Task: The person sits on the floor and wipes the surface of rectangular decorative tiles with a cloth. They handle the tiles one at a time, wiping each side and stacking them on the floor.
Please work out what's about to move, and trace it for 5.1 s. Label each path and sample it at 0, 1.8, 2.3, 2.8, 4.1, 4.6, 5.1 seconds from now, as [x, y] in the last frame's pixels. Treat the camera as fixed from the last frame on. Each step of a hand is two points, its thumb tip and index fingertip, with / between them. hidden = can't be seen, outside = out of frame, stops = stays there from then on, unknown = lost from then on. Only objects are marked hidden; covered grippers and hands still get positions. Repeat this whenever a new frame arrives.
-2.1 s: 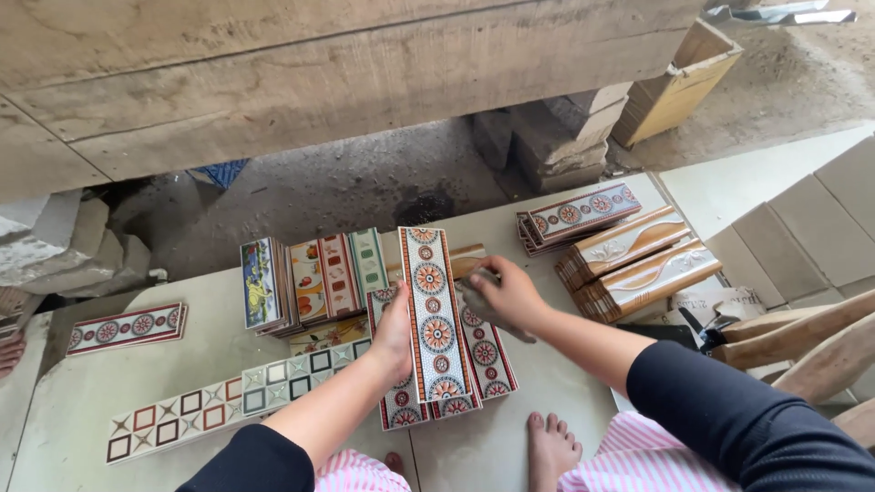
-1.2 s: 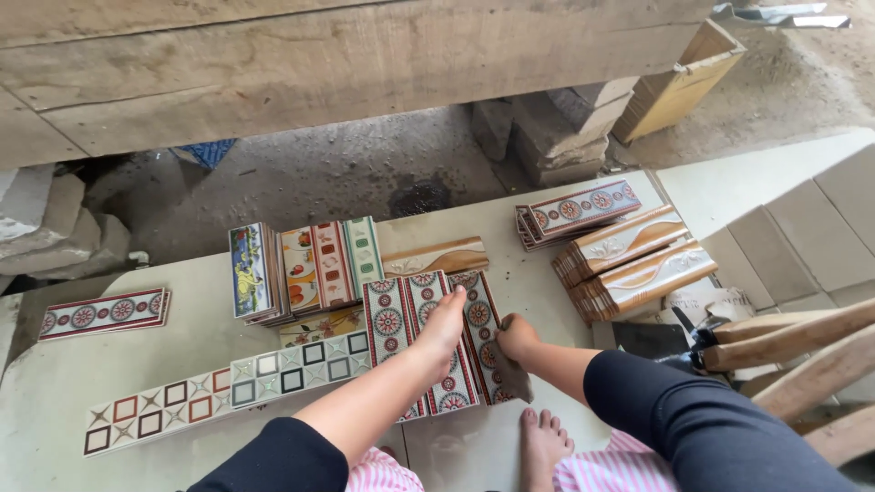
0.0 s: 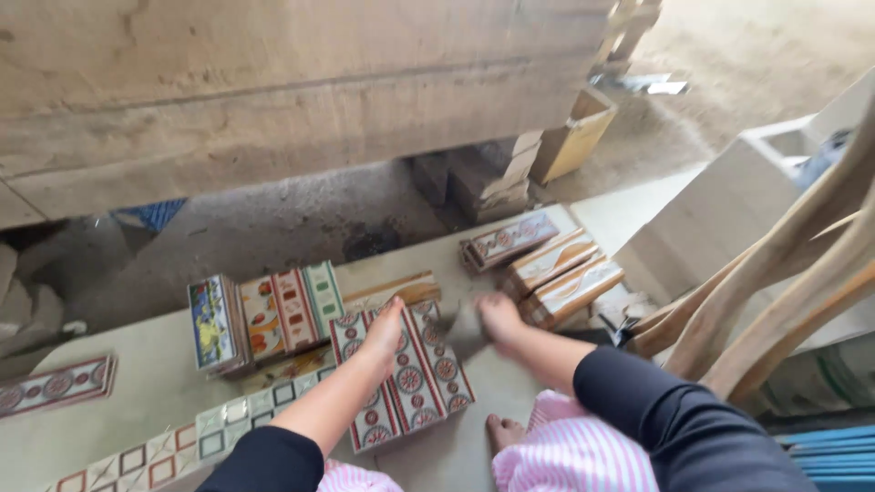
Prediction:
grey wiping cloth: [465, 331] [483, 374] [485, 377] [491, 382] [518, 226] [459, 279] [413, 301]
orange medallion border tile: [514, 236] [514, 236] [514, 236] [514, 236] [518, 195] [447, 242] [415, 312]
right hand: [476, 295]/[477, 293] [481, 335]/[474, 348] [481, 338]/[475, 352] [477, 337]/[476, 350] [504, 214]/[512, 171] [444, 221]/[441, 221] [415, 313]/[412, 255]

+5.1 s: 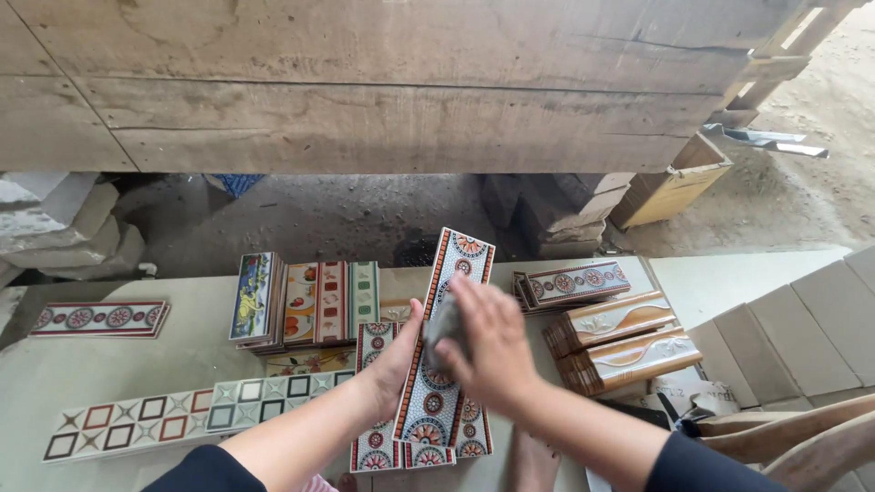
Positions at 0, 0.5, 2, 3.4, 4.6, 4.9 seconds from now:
grey wiping cloth: [442, 332] [428, 334] [504, 297] [475, 341] [431, 415] [440, 388]
orange medallion border tile: [443, 342] [438, 328] [471, 358] [460, 375] [445, 352] [449, 365]
left hand: [418, 298]/[456, 324] [412, 292]/[448, 316] [444, 325]/[490, 366] [443, 322]/[501, 361] [423, 331]/[474, 356] [422, 330]/[465, 371]
right hand: [442, 345]/[453, 281] [420, 345]/[432, 277] [502, 294]/[513, 287] [475, 335]/[479, 285] [426, 421]/[430, 401] [446, 376]/[445, 360]

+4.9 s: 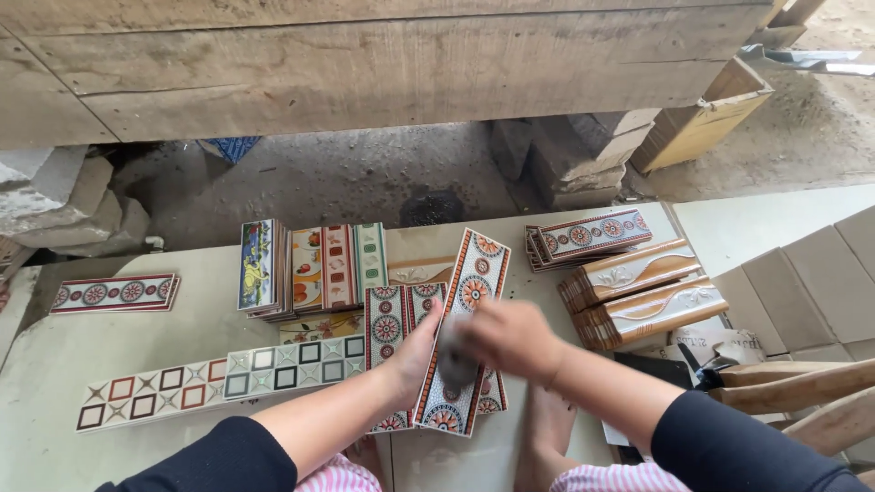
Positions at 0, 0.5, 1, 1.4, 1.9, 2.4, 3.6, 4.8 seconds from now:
grey wiping cloth: [457, 355] [445, 405] [476, 324] [468, 393] [529, 305] [447, 363] [469, 330] [478, 439]
orange medallion border tile: [465, 332] [458, 344] [456, 362] [444, 361] [453, 358] [446, 348] [443, 330] [406, 305]
left hand: [435, 296]/[481, 336] [435, 305]/[470, 350] [493, 357]/[486, 334] [479, 386]/[473, 324] [477, 395]/[472, 321] [422, 296]/[457, 329] [425, 293]/[435, 311] [431, 304]/[387, 288]
right hand: [462, 343]/[460, 327] [448, 385]/[436, 380] [483, 310]/[478, 288] [448, 368]/[436, 354] [522, 288]/[516, 279] [449, 386]/[439, 366] [467, 334]/[468, 322] [470, 432]/[460, 417]

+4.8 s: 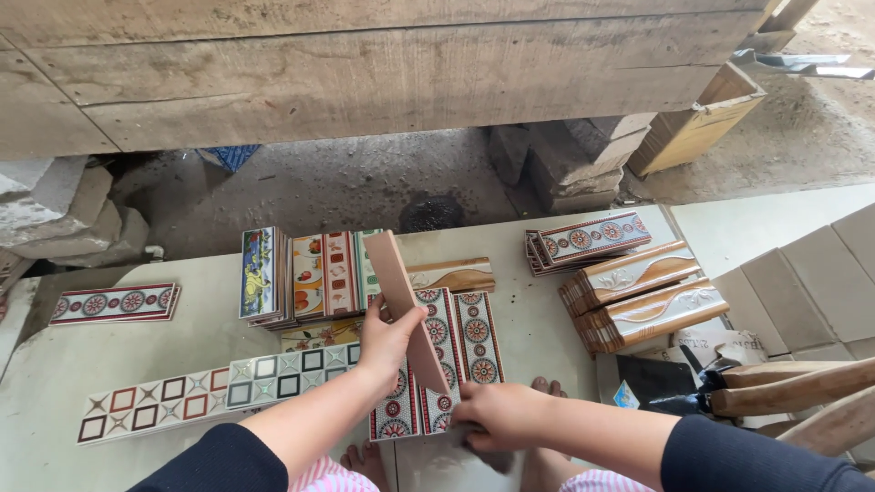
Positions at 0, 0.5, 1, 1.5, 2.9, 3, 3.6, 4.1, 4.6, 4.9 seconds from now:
grey wiping cloth: [481, 446] [474, 287] [461, 307] [516, 288] [421, 396] [440, 347] [459, 351] [454, 381] [466, 314] [451, 368]
orange medallion border tile: [406, 312] [422, 314] [420, 316] [434, 339] [438, 344] [442, 347] [446, 367] [454, 362] stops
left hand: [431, 310]/[387, 295] [433, 349]/[414, 287] [432, 349]/[419, 291] [445, 324]/[437, 319] [420, 308]/[473, 344] [424, 309]/[433, 332] [442, 321]/[441, 337] [445, 321]/[480, 364] [438, 314]/[488, 354] [441, 318]/[472, 366]
right hand: [473, 438]/[463, 424] [479, 285]/[477, 252] [483, 320]/[462, 299] [529, 270]/[521, 249] [432, 418]/[414, 398] [453, 349]/[436, 347] [458, 388]/[456, 358] [442, 422]/[425, 423] [464, 329]/[465, 318] [449, 386]/[442, 393]

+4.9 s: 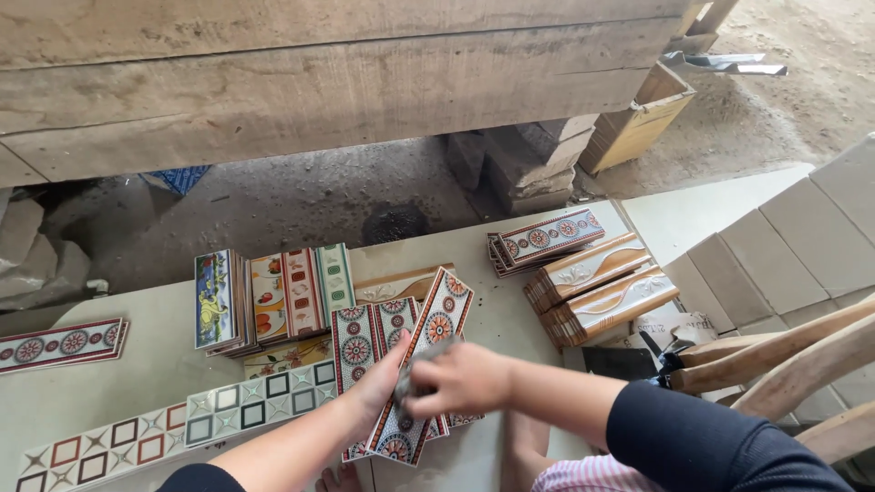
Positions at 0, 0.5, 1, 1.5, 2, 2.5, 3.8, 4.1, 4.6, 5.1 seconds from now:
grey wiping cloth: [421, 376] [418, 389] [429, 325] [438, 319] [425, 357] [409, 389] [445, 295] [474, 330] [457, 349] [455, 350]
orange medallion border tile: [421, 366] [419, 357] [430, 371] [424, 357] [417, 365] [410, 358] [430, 307] [468, 334] [455, 359] [451, 356]
left hand: [407, 327]/[443, 372] [403, 322]/[453, 369] [409, 332]/[467, 368] [396, 325]/[442, 357] [399, 327]/[439, 352] [390, 323]/[433, 372] [394, 294]/[387, 295] [395, 375]/[399, 330] [422, 378]/[436, 345] [441, 400]/[446, 377]
right hand: [420, 394]/[413, 402] [419, 432]/[414, 438] [428, 341]/[429, 322] [435, 351]/[442, 282] [432, 377]/[398, 384] [413, 422]/[389, 377] [433, 312]/[439, 279] [475, 338]/[475, 320] [457, 359]/[462, 343] [460, 356]/[445, 339]

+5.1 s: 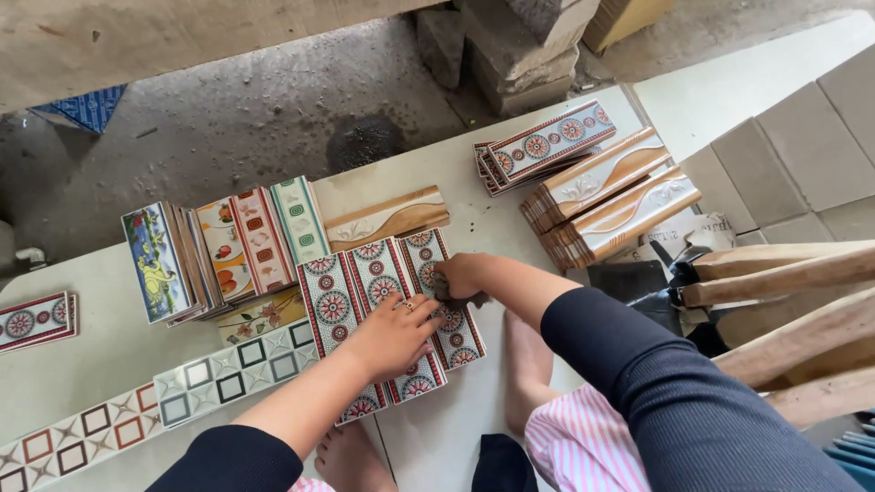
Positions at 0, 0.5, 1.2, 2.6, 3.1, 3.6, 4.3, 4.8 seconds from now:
grey wiping cloth: [446, 284] hidden hidden [532, 328] [469, 456] [430, 279] [403, 314] [401, 299]
orange medallion border tile: [552, 139] [552, 139] [551, 136] [410, 318] [415, 308] [400, 321] [402, 313] [411, 328]
left hand: [433, 348]/[437, 321] [429, 342]/[441, 308] [407, 323]/[442, 297] [330, 246]/[435, 251] [339, 243]/[438, 240] [347, 281]/[404, 276] [353, 281]/[414, 289] [368, 290]/[410, 307]
right hand: [452, 292]/[435, 273] [489, 205]/[485, 151] [516, 178]/[482, 146] [445, 421]/[393, 425] [454, 442]/[365, 470] [416, 246]/[404, 229] [385, 340]/[379, 320] [401, 314]/[396, 315]

